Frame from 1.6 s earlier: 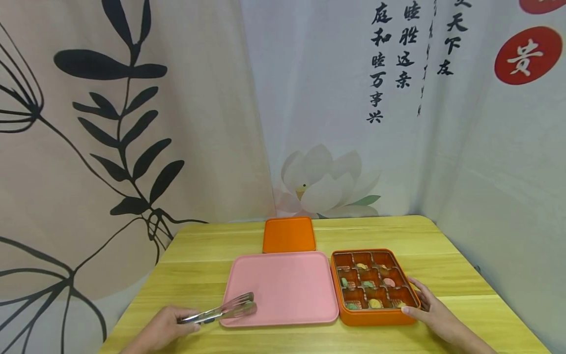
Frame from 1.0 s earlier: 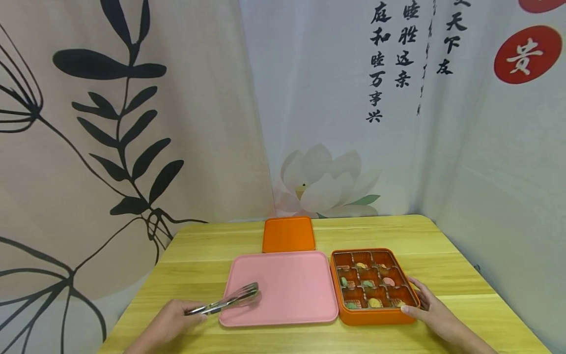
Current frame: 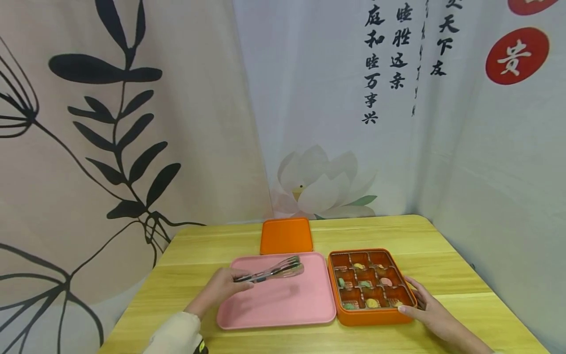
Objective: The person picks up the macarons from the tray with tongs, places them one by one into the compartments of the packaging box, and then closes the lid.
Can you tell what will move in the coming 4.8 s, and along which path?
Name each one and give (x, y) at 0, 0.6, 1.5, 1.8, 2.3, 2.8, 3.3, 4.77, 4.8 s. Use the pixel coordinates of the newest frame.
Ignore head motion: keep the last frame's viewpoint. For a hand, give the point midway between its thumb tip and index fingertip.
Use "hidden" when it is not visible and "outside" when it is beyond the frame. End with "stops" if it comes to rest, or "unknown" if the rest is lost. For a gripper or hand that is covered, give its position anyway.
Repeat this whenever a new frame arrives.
metal tongs: (268, 273) (306, 257) (312, 253) (294, 245) (248, 236) (210, 241) (174, 254) (159, 280) (159, 280)
left hand: (250, 282) (286, 264) (295, 261) (279, 255) (239, 246) (197, 252) (163, 266) (143, 293) (143, 293)

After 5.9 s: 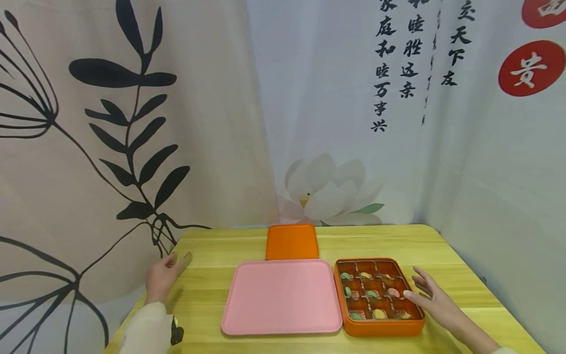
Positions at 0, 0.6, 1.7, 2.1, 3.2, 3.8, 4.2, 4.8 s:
left hand: (177, 257) (227, 236) (261, 239) (261, 241) (266, 244) (262, 244) (260, 244) (265, 239)
right hand: (404, 277) (358, 235) (315, 233) (312, 239) (311, 244) (313, 241) (313, 242) (320, 242)

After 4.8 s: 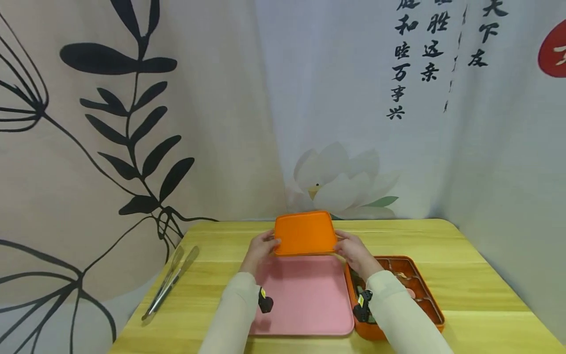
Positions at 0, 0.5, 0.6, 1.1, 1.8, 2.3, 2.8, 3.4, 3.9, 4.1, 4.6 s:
orange square box lid: (304, 233) (311, 237) (315, 238) (318, 243) (322, 240) (322, 236) (321, 230) (321, 223) (326, 225) stops
left hand: (272, 235) (278, 236) (281, 235) (282, 234) (285, 232) (285, 228) (284, 223) (283, 220) (292, 224) stops
right hand: (330, 239) (337, 233) (340, 233) (344, 235) (348, 233) (348, 230) (347, 224) (345, 219) (350, 222) (351, 224) (355, 223)

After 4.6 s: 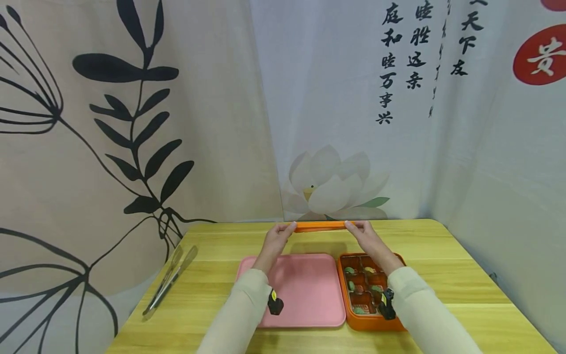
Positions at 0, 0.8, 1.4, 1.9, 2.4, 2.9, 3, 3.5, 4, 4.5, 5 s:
orange square box lid: (320, 226) (344, 229) (363, 246) (373, 260) (381, 272) (383, 280) stops
left hand: (289, 225) (310, 228) (325, 250) (337, 267) (346, 284) (349, 293) (349, 295) (347, 297) (348, 294) (343, 282) (342, 270)
right hand: (345, 222) (369, 231) (390, 253) (403, 270) (412, 284) (414, 292) (414, 293) (414, 294) (414, 292) (413, 283) (400, 273)

